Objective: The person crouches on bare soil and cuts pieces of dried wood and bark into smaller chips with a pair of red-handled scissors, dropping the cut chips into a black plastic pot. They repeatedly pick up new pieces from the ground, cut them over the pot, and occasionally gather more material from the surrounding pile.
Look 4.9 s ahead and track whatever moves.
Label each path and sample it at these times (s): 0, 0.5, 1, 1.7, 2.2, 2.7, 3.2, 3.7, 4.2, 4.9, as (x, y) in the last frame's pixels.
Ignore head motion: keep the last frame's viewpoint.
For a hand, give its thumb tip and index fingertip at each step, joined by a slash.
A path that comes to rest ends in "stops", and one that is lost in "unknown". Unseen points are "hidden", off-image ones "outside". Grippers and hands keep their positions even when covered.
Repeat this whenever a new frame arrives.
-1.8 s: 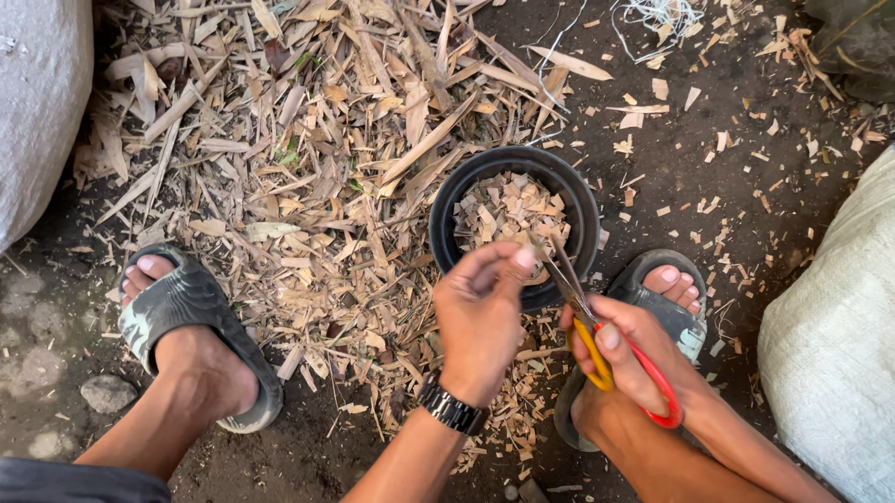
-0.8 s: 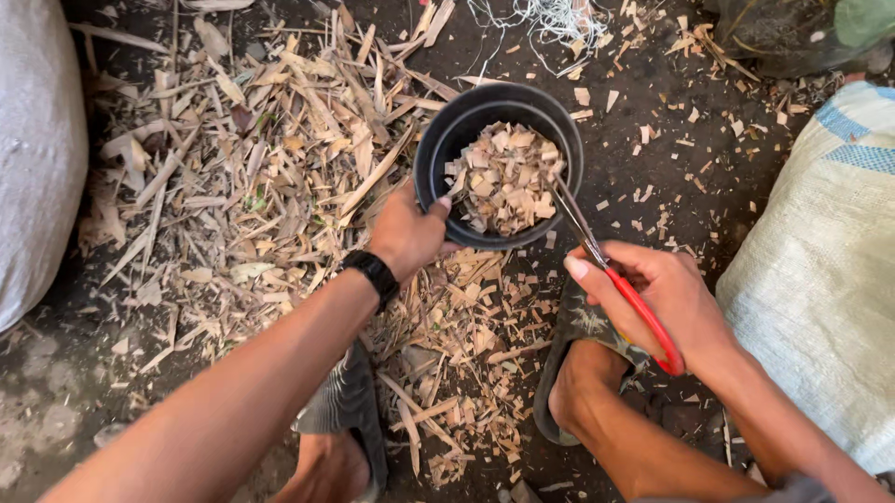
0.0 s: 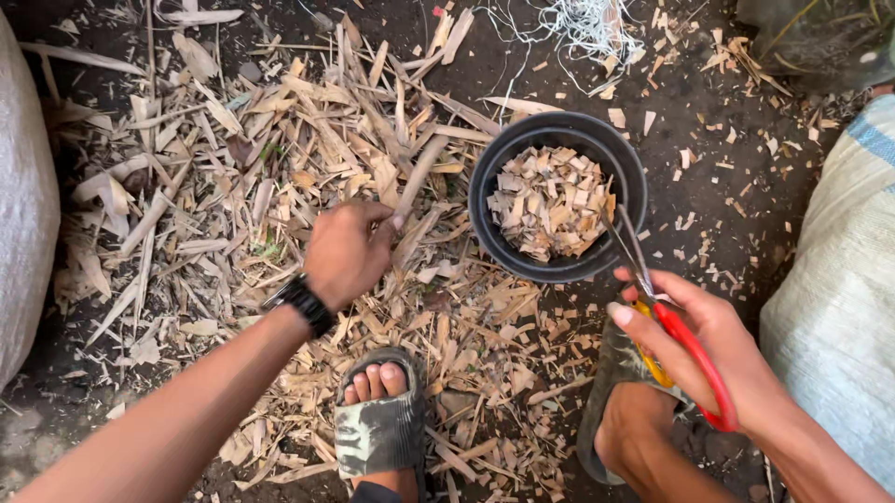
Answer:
red and yellow handled scissors: (657, 307) (637, 315) (644, 316) (617, 325) (624, 306) (616, 307) (608, 314) stops
pale tan dried leaf strip: (418, 177) (405, 192) (391, 183) (551, 241) (532, 244) (539, 242) (550, 250) (546, 228) stops
long brown dried leaf strip: hidden hidden hidden (510, 208) (491, 213) stops
left hand: (391, 220)/(390, 214) (418, 231)/(390, 222) (420, 213)/(415, 214) (520, 274)/(529, 262) (518, 260)/(522, 252) (531, 252)/(531, 243) (543, 248)/(531, 245) (533, 236)/(528, 220) (534, 241)/(532, 226) (538, 238)/(536, 218)
right hand: (623, 317)/(614, 291) (611, 315)/(595, 293) (618, 316)/(598, 288) (590, 330)/(576, 308) (589, 298)/(579, 290) (582, 309)/(576, 286) (580, 317)/(577, 293) (581, 321)/(579, 287) (583, 319)/(577, 294) (585, 314)/(573, 289)

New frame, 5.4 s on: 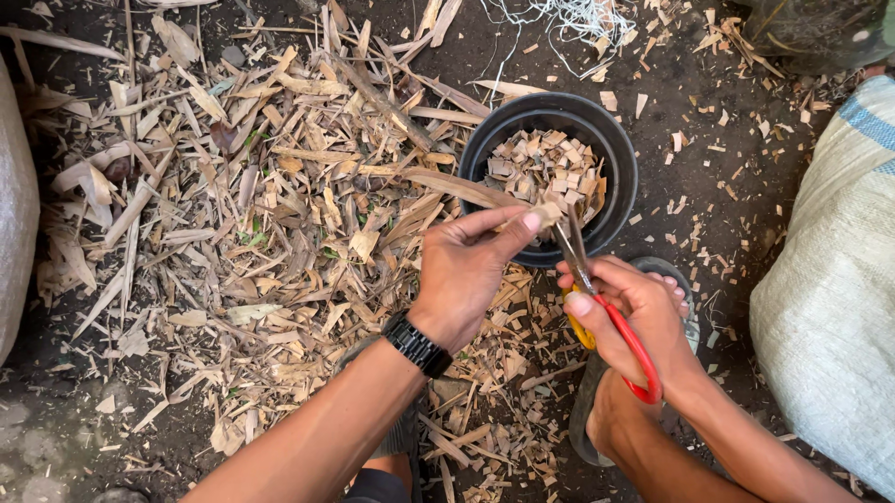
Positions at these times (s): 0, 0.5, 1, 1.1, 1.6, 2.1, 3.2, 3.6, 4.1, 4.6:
long brown dried leaf strip: (459, 187) (459, 187) (459, 187) (459, 187) (459, 187) (459, 187) (523, 229) (524, 231) (530, 246) (526, 244)
left hand: (533, 225)/(532, 213) (530, 223)/(525, 210) (540, 237)/(542, 223) (540, 234)/(542, 219) (529, 221)/(528, 204) (530, 224)/(521, 198) (461, 232)/(478, 226) (470, 235)/(486, 230) (490, 243)/(504, 238) (498, 241)/(511, 234)

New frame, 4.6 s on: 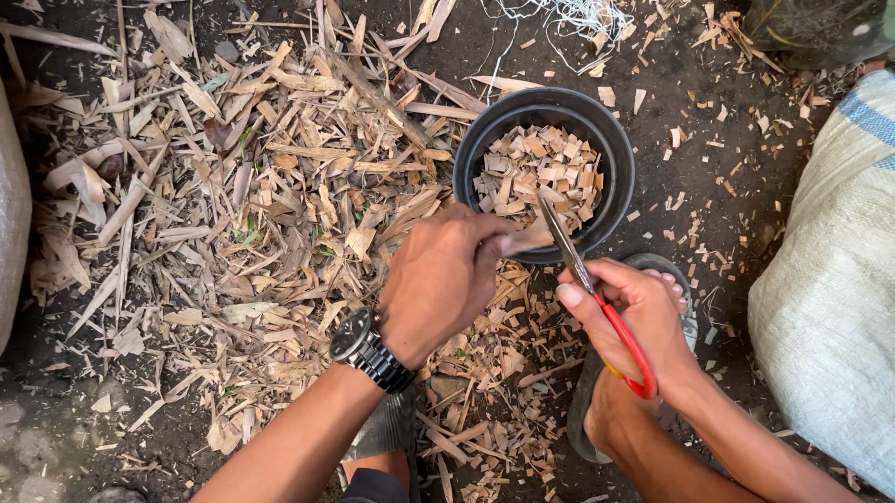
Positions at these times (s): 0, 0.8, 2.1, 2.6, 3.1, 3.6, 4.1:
left hand: (495, 237)/(508, 230) (513, 229)/(519, 221) (519, 234)/(523, 235) (506, 237)/(513, 244) (513, 247)/(524, 228) (530, 238)/(538, 231) (515, 238)/(524, 229)
right hand: (562, 294)/(561, 281) (568, 296)/(565, 285) (564, 303)/(559, 281) (565, 300)/(564, 284) (559, 311)/(561, 289) (557, 313)/(558, 284) (562, 307)/(562, 286)

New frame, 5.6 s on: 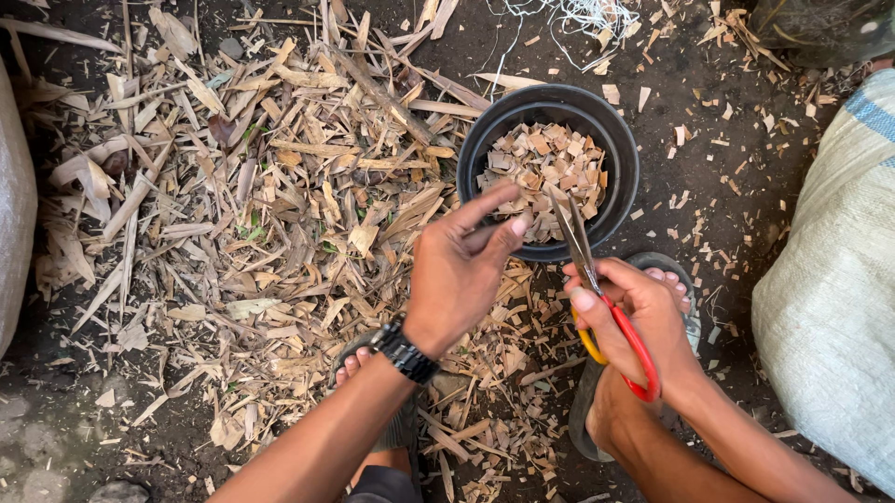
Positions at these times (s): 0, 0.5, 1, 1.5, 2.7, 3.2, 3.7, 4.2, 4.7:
narrow tan bark strips: hidden hidden (518, 235) (530, 243) (528, 235) (527, 232) (538, 242) (540, 243) (545, 233)
short tan dried leaf piece: hidden hidden hidden hidden hidden hidden hidden (530, 199) (508, 197)
left hand: (521, 222)/(515, 186) (396, 228)/(394, 222) (484, 239)/(491, 237) (518, 238)/(514, 242) (502, 232)/(508, 221) (505, 228)/(512, 215) (528, 236)/(525, 227) (510, 209)/(512, 199) (526, 235)/(528, 236)

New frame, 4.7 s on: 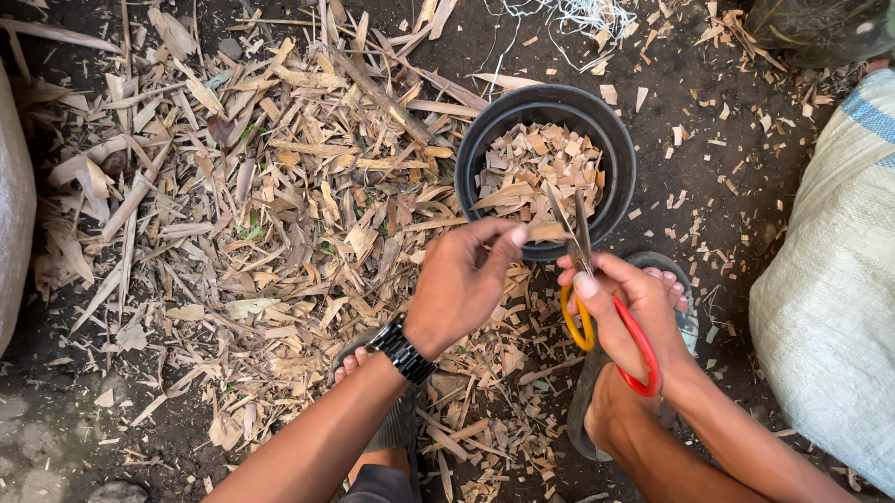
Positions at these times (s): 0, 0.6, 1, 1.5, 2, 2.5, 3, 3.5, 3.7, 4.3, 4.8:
short tan dried leaf piece: (505, 197) (505, 197) (505, 197) (505, 197) (507, 194) (510, 192) (525, 230) (532, 231) (538, 247) (542, 229) hidden
left hand: (524, 233)/(526, 235) (523, 224)/(523, 233) (531, 232)/(534, 229) (533, 235)/(523, 230) (528, 215)/(501, 205) (484, 215)/(485, 207) (494, 242)/(500, 245) (505, 237)/(512, 238) (517, 247)/(519, 250) (534, 226)/(516, 227) (500, 209)/(493, 186)
right hand: (577, 281)/(561, 268) (567, 294)/(561, 280) (567, 296)/(556, 276) (569, 292)/(564, 283) (580, 282)/(571, 276) (567, 291)/(559, 277) (569, 300)/(558, 281) (563, 310)/(554, 279) (560, 306)/(555, 280) (573, 311)/(557, 280) (578, 282)/(570, 270)

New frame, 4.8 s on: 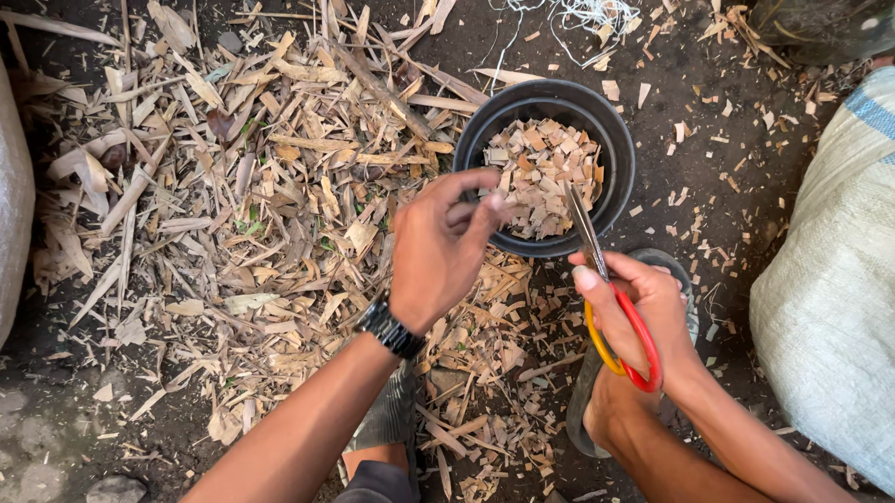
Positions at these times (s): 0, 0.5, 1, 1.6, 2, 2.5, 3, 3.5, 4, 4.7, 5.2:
red and yellow handled scissors: (610, 286) (602, 293) (599, 293) (596, 293) (596, 293) (601, 301) (594, 314) (601, 304) (598, 303) (592, 303) (590, 306)
bunch of thin dried leaves: hidden (502, 279) (502, 279) (502, 280) (504, 283) (506, 293) (521, 272) (522, 259) (530, 240) (529, 229) (538, 265)
left hand: (501, 203)/(494, 181) (446, 310)/(456, 303) (442, 318)/(457, 300) (489, 294)/(480, 292) (476, 311)/(488, 298) (496, 308)/(497, 313) (517, 282)/(509, 292) (515, 263)/(515, 262) (530, 245)/(524, 240) (533, 227)/(530, 217) (546, 260)/(543, 264)
right hand: (578, 278)/(570, 267) (568, 291)/(564, 271) (568, 292)/(562, 273) (565, 291)/(559, 272) (566, 293)/(560, 273) (570, 302)/(560, 278) (560, 322)/(556, 293) (561, 314)/(567, 281) (569, 315)/(562, 279) (561, 317)/(557, 274) (554, 316)/(557, 285)

